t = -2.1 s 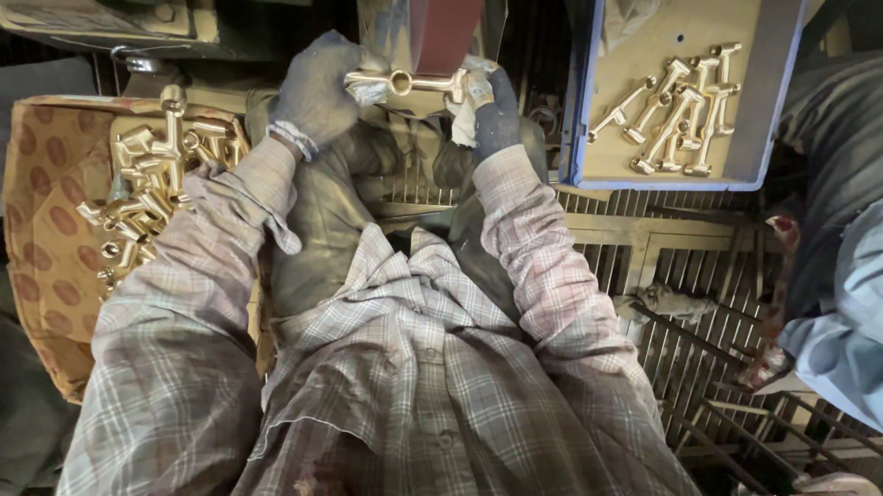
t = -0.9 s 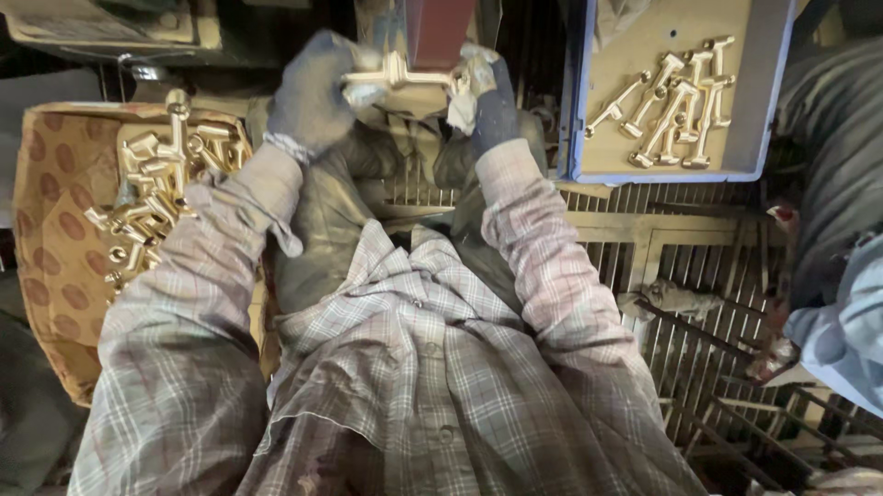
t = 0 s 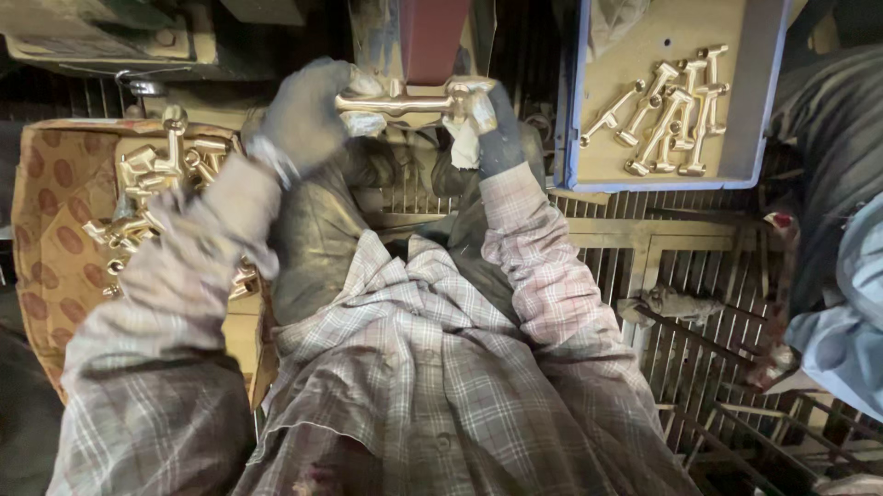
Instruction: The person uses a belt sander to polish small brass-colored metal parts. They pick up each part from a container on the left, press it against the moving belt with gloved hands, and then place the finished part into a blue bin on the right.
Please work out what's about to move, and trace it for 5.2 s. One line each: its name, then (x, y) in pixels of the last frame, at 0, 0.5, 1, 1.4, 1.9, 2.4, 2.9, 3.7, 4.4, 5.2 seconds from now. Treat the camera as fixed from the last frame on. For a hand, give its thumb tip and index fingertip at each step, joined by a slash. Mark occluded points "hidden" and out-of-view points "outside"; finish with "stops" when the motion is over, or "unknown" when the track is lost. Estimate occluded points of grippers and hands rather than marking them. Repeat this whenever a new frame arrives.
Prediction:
brass faucet body: (400, 103) (407, 91) (406, 97) (434, 144) (396, 117) (403, 96) (398, 129) (397, 127) (399, 102) (433, 154)
left hand: (375, 117)/(367, 85) (373, 99)/(379, 80) (363, 78)/(382, 79) (462, 199)/(443, 121) (353, 102)/(359, 72) (361, 49)/(366, 64) (363, 115)/(364, 91) (354, 106)/(357, 75) (354, 56)/(361, 61) (444, 207)/(426, 152)
right hand: (478, 98)/(468, 83) (476, 91)/(470, 75) (477, 113)/(467, 100) (453, 115)/(431, 101) (474, 108)/(465, 83) (469, 101)/(465, 87) (467, 110)/(453, 96) (475, 114)/(461, 96) (470, 114)/(459, 101) (463, 129)/(440, 115)

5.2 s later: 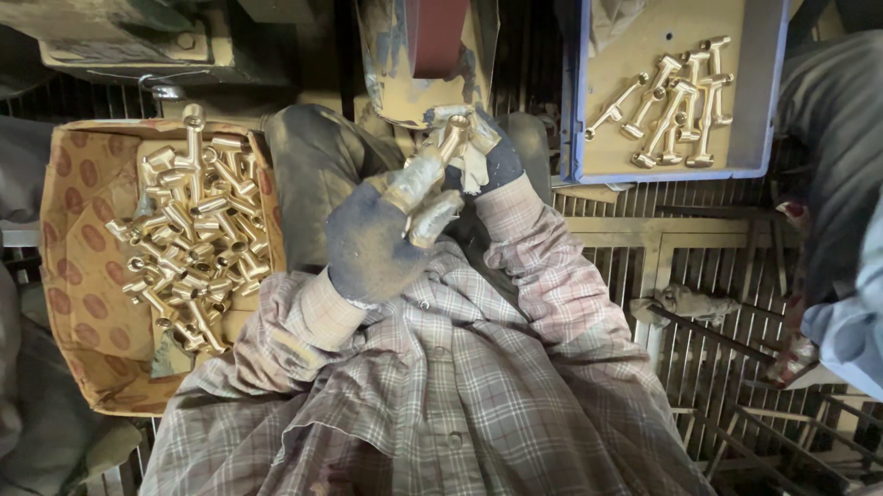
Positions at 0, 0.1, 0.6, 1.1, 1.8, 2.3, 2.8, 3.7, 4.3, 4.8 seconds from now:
brass faucet body: (441, 154) (431, 161) (407, 94) (402, 122) (430, 167) (425, 94) (419, 104) (424, 107) (420, 106) (424, 117)
left hand: (452, 207)/(434, 152) (433, 178)/(412, 132) (363, 56)/(370, 58) (359, 90)/(362, 70) (409, 198)/(401, 148) (380, 105)/(383, 78) (387, 113)/(390, 92) (380, 115)/(376, 109) (386, 97)/(394, 93) (377, 121)/(389, 108)
right hand: (472, 129)/(448, 115) (480, 125)/(458, 109) (482, 103)/(471, 83) (481, 108)/(466, 97) (501, 134)/(485, 108) (523, 71)/(496, 60) (489, 102)/(480, 88) (496, 89)/(495, 65) (497, 92)/(482, 92) (494, 97)/(477, 101)

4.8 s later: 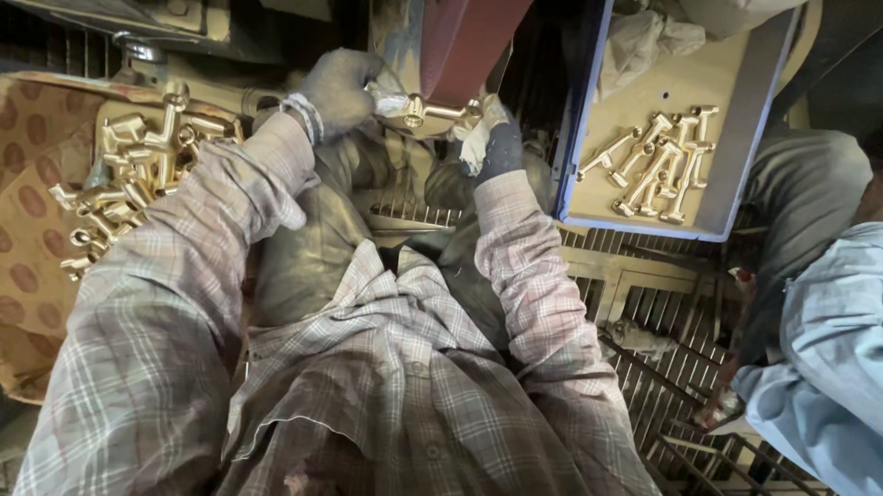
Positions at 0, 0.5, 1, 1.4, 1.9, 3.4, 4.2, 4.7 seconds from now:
brass faucet body: (425, 110) (425, 125) (424, 93) (419, 97) (499, 250) (419, 100) (428, 125) (421, 92)
left hand: (380, 106)/(393, 96) (395, 133)/(400, 112) (395, 106)/(397, 81) (370, 106)/(371, 102) (444, 217)/(460, 229) (397, 112)/(388, 90) (403, 141)/(403, 117) (392, 99)/(384, 82)
right hand: (494, 102)/(476, 103) (497, 116)/(496, 89) (500, 85)/(491, 74) (489, 99)/(478, 99) (483, 257)/(497, 232) (490, 106)/(483, 91) (495, 132)/(491, 101) (485, 89)/(483, 68)

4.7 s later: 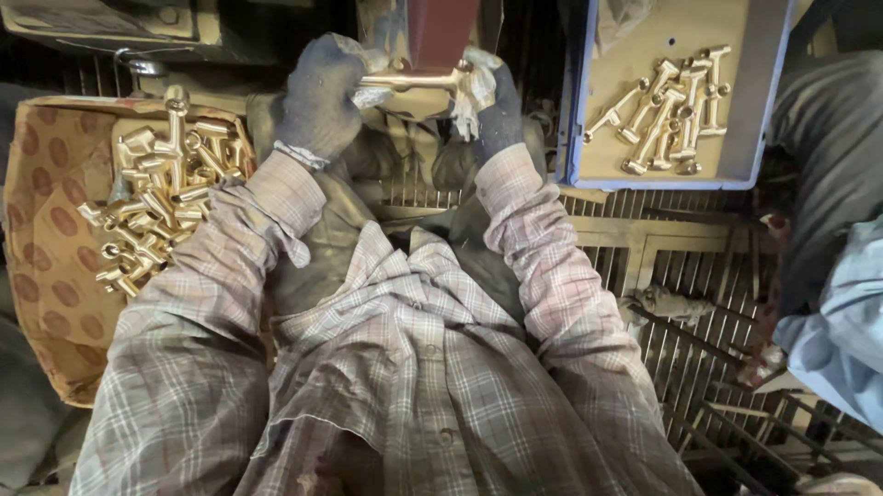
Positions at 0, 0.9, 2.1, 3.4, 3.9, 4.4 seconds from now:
brass faucet body: (410, 81) (421, 114) (399, 100) (409, 91) (420, 104) (412, 95)
left hand: (380, 91)/(370, 75) (377, 126)/(385, 92) (370, 90)/(375, 80) (373, 98)/(380, 80) (385, 119)/(376, 104) (369, 109)/(371, 86)
right hand: (476, 72)/(473, 51) (488, 111)/(478, 91) (469, 99)/(459, 95) (478, 95)/(463, 90) (497, 88)/(490, 65) (479, 83)/(465, 85)

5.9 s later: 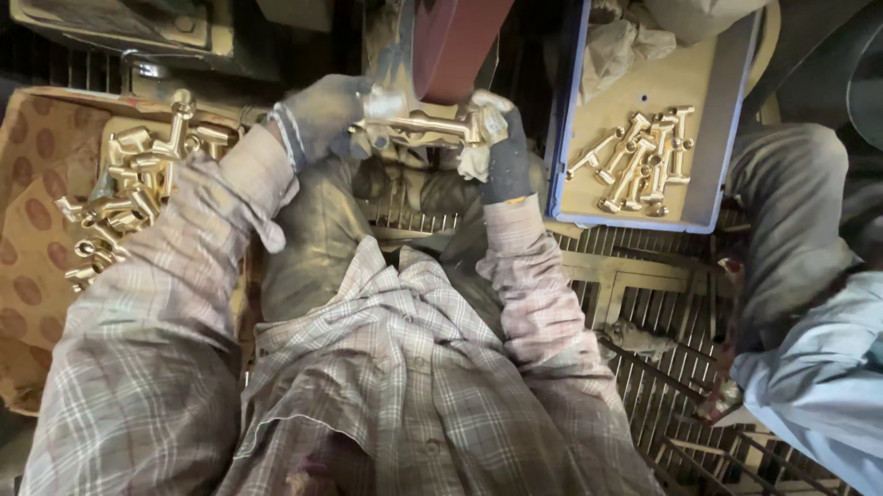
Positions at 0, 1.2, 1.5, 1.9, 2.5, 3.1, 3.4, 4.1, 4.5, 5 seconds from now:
brass faucet body: (418, 125) (399, 110) (394, 148) hidden hidden (108, 214) stops
brass faucet body: (622, 149) (622, 149) (622, 149) (622, 149) (622, 149) (624, 150) (605, 171) (417, 201) (459, 243) (463, 262)
left hand: (381, 115)/(388, 109) (370, 100)/(378, 110) (383, 170)/(400, 175) (204, 182)/(197, 177) (196, 208)/(155, 193) (258, 198)/(215, 172) (262, 184)/(215, 164) (446, 241)/(457, 227) (452, 276)/(472, 268) (458, 293)/(473, 283)
right hand: (491, 117)/(484, 106) (478, 114)/(457, 119) (498, 127)/(479, 126) (576, 147)/(555, 135) (606, 166)/(620, 172) (593, 176)/(607, 182) (599, 169)/(591, 174) (448, 269)/(454, 236) (516, 254)/(546, 230) (532, 192)/(489, 191)

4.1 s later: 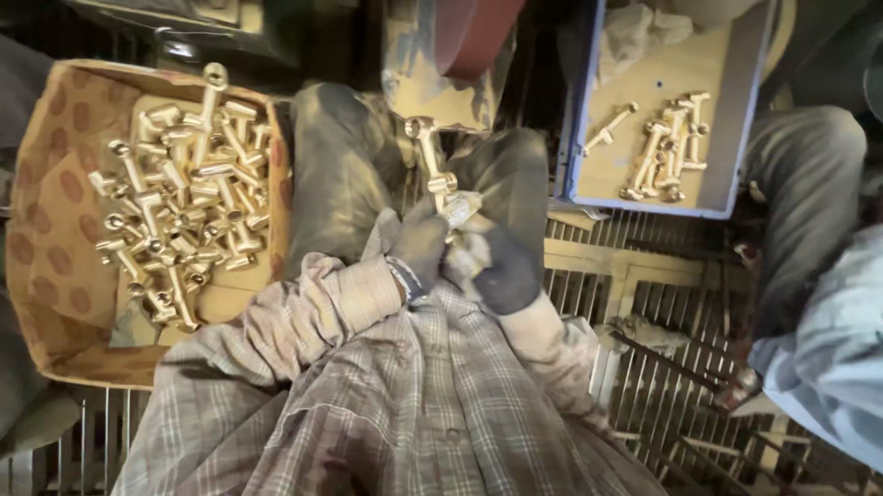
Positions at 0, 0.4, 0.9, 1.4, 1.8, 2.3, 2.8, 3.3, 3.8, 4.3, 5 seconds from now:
brass faucet body: (436, 172) (476, 212) (477, 232) (448, 140) (429, 86) (417, 86) (436, 102) (426, 90) (436, 102) (429, 83) (428, 91)
left hand: (462, 213)/(473, 200) (468, 245)/(488, 239) (474, 257)/(489, 251) (408, 153)/(413, 138) (412, 91)/(405, 69) (397, 85)/(400, 73) (421, 108)/(415, 75) (393, 89)/(397, 78) (380, 116)/(409, 71) (408, 77)/(411, 60) (406, 67)/(404, 71)
right hand: (464, 238)/(472, 206) (531, 230)/(563, 206) (550, 167)/(506, 167) (524, 126)/(500, 116) (497, 97)/(489, 84) (494, 96)/(472, 93) (501, 90)/(489, 77) (497, 99)/(485, 95) (511, 105)/(499, 86) (497, 91)/(498, 70) (490, 98)/(496, 82)

